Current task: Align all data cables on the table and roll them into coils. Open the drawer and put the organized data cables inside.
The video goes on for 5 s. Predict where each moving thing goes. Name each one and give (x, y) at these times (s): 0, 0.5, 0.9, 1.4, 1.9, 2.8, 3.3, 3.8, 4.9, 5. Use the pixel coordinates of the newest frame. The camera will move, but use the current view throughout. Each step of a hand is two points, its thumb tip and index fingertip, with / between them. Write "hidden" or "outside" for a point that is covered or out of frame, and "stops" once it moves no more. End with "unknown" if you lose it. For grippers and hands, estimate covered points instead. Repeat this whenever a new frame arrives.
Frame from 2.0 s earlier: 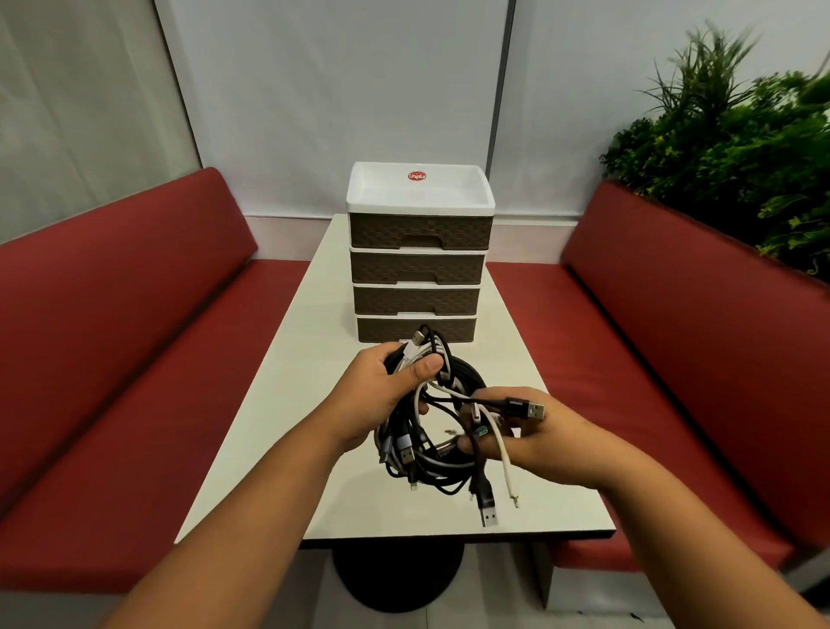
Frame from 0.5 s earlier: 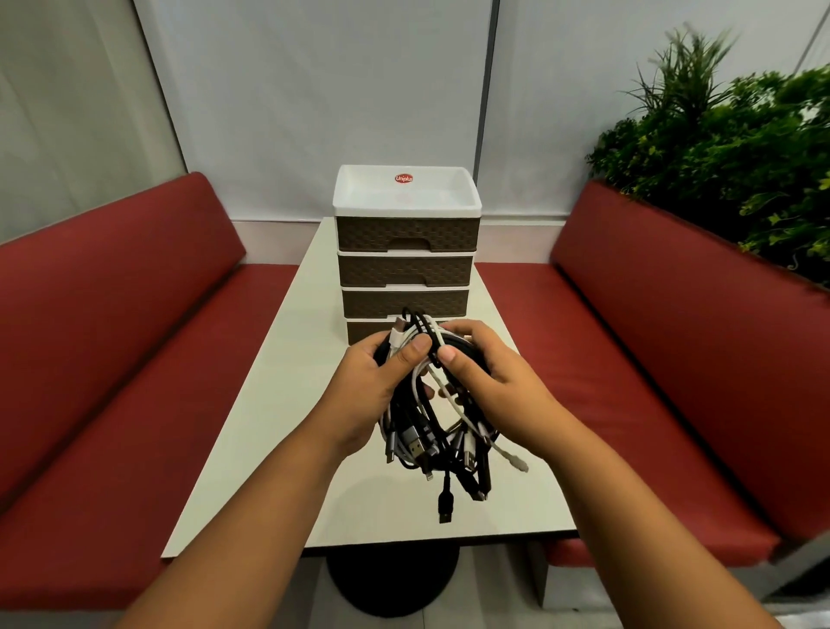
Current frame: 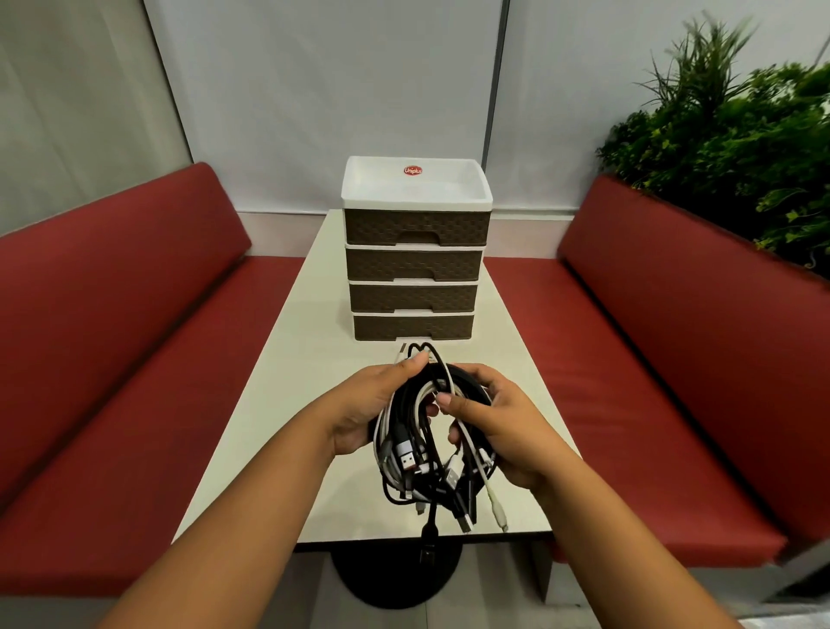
coiled bundle of black and white cables: (432, 434) (413, 449) (396, 464) (395, 467) (395, 466) (415, 463) (411, 470) stops
left hand: (427, 352)/(444, 385) (422, 381)/(417, 395) (403, 408)/(403, 425) (375, 399)/(380, 431) (375, 399)/(384, 391) (382, 435)/(385, 414) (405, 402)/(394, 384) (399, 337)/(392, 313) (422, 247)/(414, 198) (422, 247)/(414, 198)
right hand: (438, 399)/(441, 373) (420, 417)/(420, 405) (402, 435)/(405, 428) (398, 441)/(406, 433) (428, 429)/(446, 417) (439, 482)/(421, 454) (449, 424)/(447, 406) (423, 350)/(421, 348) (413, 325)/(409, 325) (413, 325)/(408, 328)

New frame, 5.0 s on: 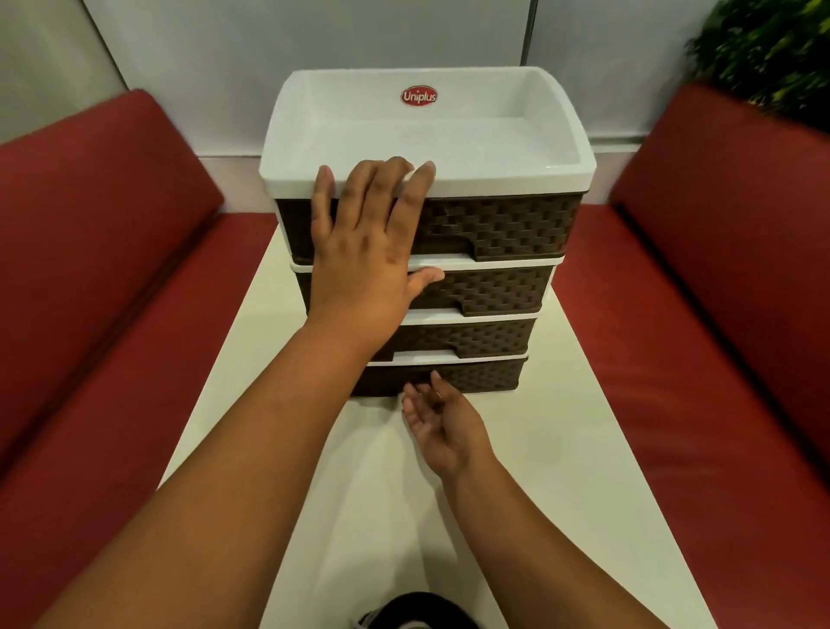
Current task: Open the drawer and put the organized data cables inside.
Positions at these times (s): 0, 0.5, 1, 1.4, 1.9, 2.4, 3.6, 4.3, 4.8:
coiled bundle of black and white cables: (418, 613) (418, 613) (418, 613) (418, 613) (418, 613) outside (452, 417) (439, 416) (434, 415)
brown woven-pattern plastic drawer: (434, 376) (435, 435) (437, 444) stops
left hand: (438, 264)/(420, 167) (437, 267)/(421, 165) (441, 270)/(422, 159) (370, 468)/(371, 427) outside outside (419, 397)/(412, 416) (406, 383)/(411, 397) (399, 400)/(393, 381)
right hand: (425, 379)/(417, 378) (432, 446)/(420, 453) (442, 461)/(430, 472) (510, 565)/(500, 556) outside outside (477, 399)/(489, 430) (449, 367)/(457, 383) (472, 413)/(476, 379)

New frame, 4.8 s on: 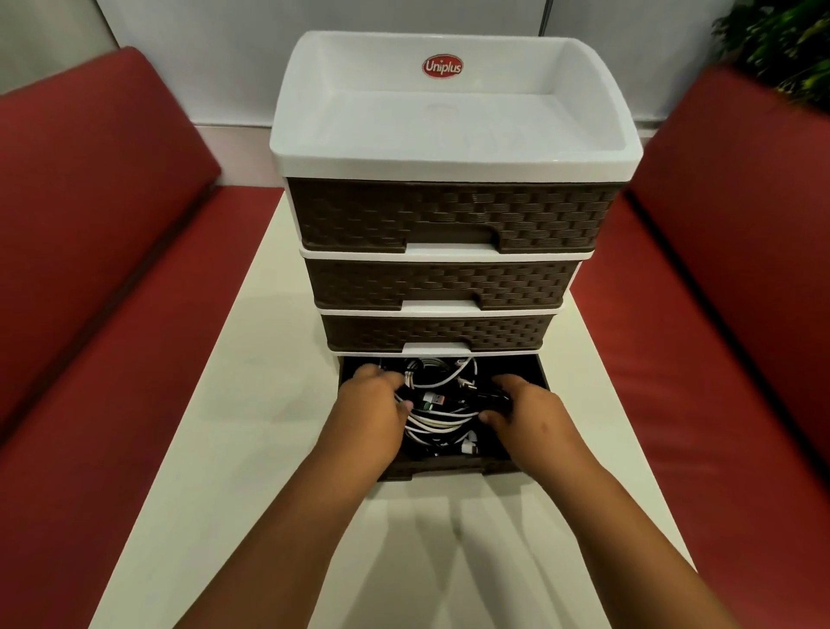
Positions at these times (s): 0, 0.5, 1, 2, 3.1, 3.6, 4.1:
coiled bundle of black and white cables: (438, 405) (439, 402) (430, 368) stops
brown woven-pattern plastic drawer: (444, 440) (444, 440) (446, 441) (438, 393) (439, 392) (438, 388) (434, 363)
left hand: (408, 393)/(401, 372) (417, 408)/(422, 379) (365, 478)/(328, 413) (350, 359)/(317, 325) (361, 406)/(319, 315) (373, 408)/(352, 319) (371, 367)/(341, 322)
right hand: (484, 409)/(488, 372) (491, 387)/(486, 364) (529, 454)/(561, 417) (515, 384)/(544, 330) (503, 401)/(543, 327) (504, 407)/(517, 325) (494, 370)/(517, 319)

